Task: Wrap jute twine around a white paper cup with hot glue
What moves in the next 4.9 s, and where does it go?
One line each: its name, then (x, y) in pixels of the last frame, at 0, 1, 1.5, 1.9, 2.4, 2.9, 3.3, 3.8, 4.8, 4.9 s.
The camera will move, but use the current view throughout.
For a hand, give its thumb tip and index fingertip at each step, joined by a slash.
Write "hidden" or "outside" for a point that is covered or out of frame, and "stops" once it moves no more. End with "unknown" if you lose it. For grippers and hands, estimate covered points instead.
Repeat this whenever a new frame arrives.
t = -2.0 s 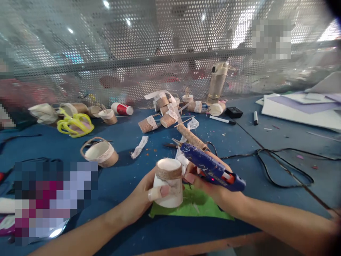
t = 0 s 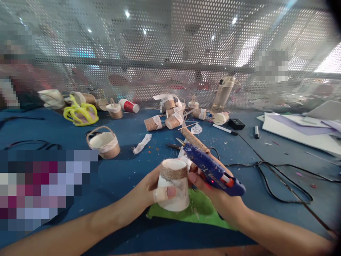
white paper cup with twine band: (174, 185) (176, 190) (170, 178) (164, 178) (166, 187) (160, 182) (161, 182) (163, 177) stops
blue hot glue gun: (213, 171) (215, 180) (221, 179) (232, 185) (225, 180) (228, 192) (229, 193) (227, 199) stops
left hand: (175, 187)/(183, 166) (182, 196)/(186, 171) (176, 184)/(178, 164) (168, 185)/(171, 164) (166, 199)/(176, 167) (153, 195)/(170, 167) (158, 193)/(172, 165) (168, 185)/(169, 160) (163, 186)/(168, 160) (161, 187)/(168, 161)
right hand: (190, 178)/(198, 176) (191, 186)/(200, 181) (195, 181)/(203, 180) (210, 188)/(220, 188) (203, 186)/(214, 186) (210, 196)/(220, 197) (212, 197)/(223, 198) (211, 196)/(225, 197) stops

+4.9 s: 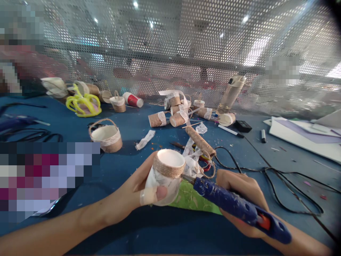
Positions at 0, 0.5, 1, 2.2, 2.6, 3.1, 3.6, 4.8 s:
white paper cup with twine band: (166, 176) (166, 178) (167, 179) (170, 183) (178, 188) (175, 183) (174, 178) (177, 186)
blue hot glue gun: (237, 208) (236, 208) (236, 209) (242, 187) (222, 173) (227, 176) (229, 179) (224, 176)
left hand: (167, 188)/(174, 160) (170, 187)/(175, 163) (169, 186)/(175, 165) (171, 189)/(179, 167) (186, 198)/(190, 168) (185, 190)/(184, 166) (184, 187)/(181, 164) (185, 196)/(186, 170)
right hand: (219, 201)/(234, 203) (219, 201)/(234, 203) (219, 199)/(234, 204) (214, 182)/(220, 184) (195, 190)/(197, 177) (198, 188)/(203, 183) (197, 191)/(202, 187) (197, 184)/(205, 183)

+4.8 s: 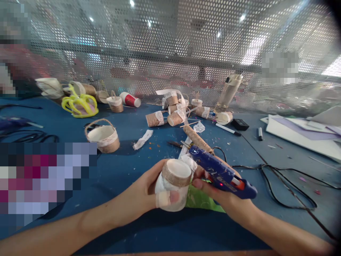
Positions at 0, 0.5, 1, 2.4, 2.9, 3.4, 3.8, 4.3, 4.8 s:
white paper cup with twine band: (174, 185) (173, 187) (173, 182) (170, 186) (172, 192) (173, 192) (174, 182) (177, 195) (168, 175)
blue hot glue gun: (220, 174) (218, 173) (218, 173) (222, 174) (218, 174) (218, 185) (222, 186) (222, 185) (232, 198)
left hand: (181, 194)/(183, 168) (179, 198)/(184, 169) (177, 199)/(173, 151) (173, 191)/(182, 169) (176, 197)/(187, 172) (177, 192)/(179, 157) (152, 148)/(142, 121) (180, 202)/(180, 159) (174, 179)/(172, 154)
right hand: (193, 183)/(202, 181) (192, 185)/(200, 179) (192, 183)/(201, 177) (196, 182)/(201, 178) (193, 184)/(201, 178) (193, 195)/(199, 187) (193, 194)/(201, 186) (196, 190)/(205, 186) (200, 202)/(207, 192)

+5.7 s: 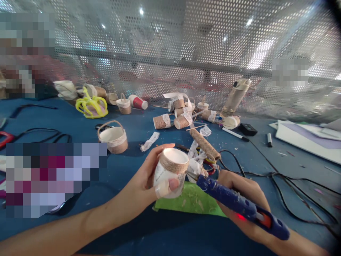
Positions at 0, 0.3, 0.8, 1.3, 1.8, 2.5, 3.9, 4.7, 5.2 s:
white paper cup with twine band: (171, 173) (172, 173) (172, 174) (171, 175) (170, 177) (171, 177) (181, 182) (177, 179) (178, 182)
blue hot glue gun: (239, 205) (239, 209) (239, 213) (240, 215) (242, 214) (242, 211) (233, 182) (242, 189) (240, 180)
left hand: (178, 177)/(173, 148) (179, 180)/(171, 149) (178, 182)/(172, 150) (178, 180)/(173, 150) (172, 179)/(174, 150) (170, 175)/(175, 151) (187, 184)/(184, 159) (187, 184)/(177, 159) (186, 186)/(178, 161)
right hand: (218, 199)/(232, 204) (216, 202)/(236, 205) (218, 199)/(237, 206) (220, 200)/(240, 207) (222, 205)/(238, 207) (219, 203)/(237, 207) (204, 186)/(208, 181) (206, 189)/(215, 188) (207, 182)/(211, 181)

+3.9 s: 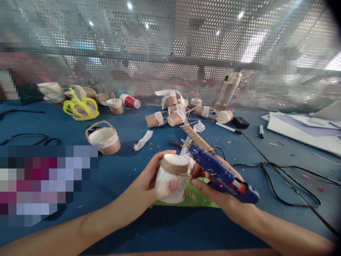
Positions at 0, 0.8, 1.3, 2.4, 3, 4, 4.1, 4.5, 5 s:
white paper cup with twine band: (173, 178) (168, 175) (169, 179) (173, 185) (173, 188) (171, 183) (168, 181) (166, 180) (161, 176)
blue hot glue gun: (222, 174) (230, 180) (229, 172) (220, 168) (218, 169) (214, 169) (212, 166) (221, 170) (230, 178)
left hand: (177, 180)/(175, 156) (178, 180)/(169, 156) (177, 182)/(170, 158) (179, 191)/(175, 162) (180, 195)/(178, 165) (175, 190)/(178, 162) (173, 186)/(177, 160) (166, 184)/(175, 157) (154, 176)/(168, 150)
right hand: (195, 181)/(199, 175) (196, 183)/(205, 181) (198, 177)/(202, 175) (193, 181)/(199, 178) (192, 183)/(201, 180) (190, 179)/(195, 174) (189, 178)/(193, 172) (196, 178)/(200, 173) (202, 186)/(208, 182)

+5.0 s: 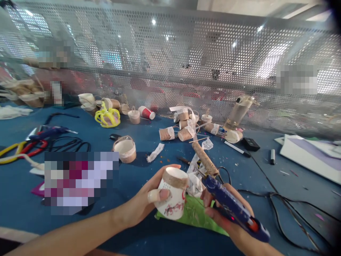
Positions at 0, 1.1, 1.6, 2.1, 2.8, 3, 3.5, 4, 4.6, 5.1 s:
blue hot glue gun: (232, 207) (229, 214) (227, 221) stops
left hand: (167, 193)/(179, 168) (166, 192)/(176, 167) (166, 191)/(176, 167) (169, 194)/(172, 166) (168, 190)/(174, 166) (166, 191)/(173, 167) (167, 192)/(175, 168) (167, 187)/(174, 167) (167, 186)/(176, 168) (165, 185)/(175, 168)
right hand: (206, 209)/(212, 206) (212, 212)/(226, 214) (212, 215)/(228, 217) (213, 210)/(231, 217) (214, 214)/(227, 218) (214, 210)/(218, 217) (213, 209)/(217, 219) (213, 209)/(217, 216) (214, 210)/(220, 220) (213, 211)/(219, 218)

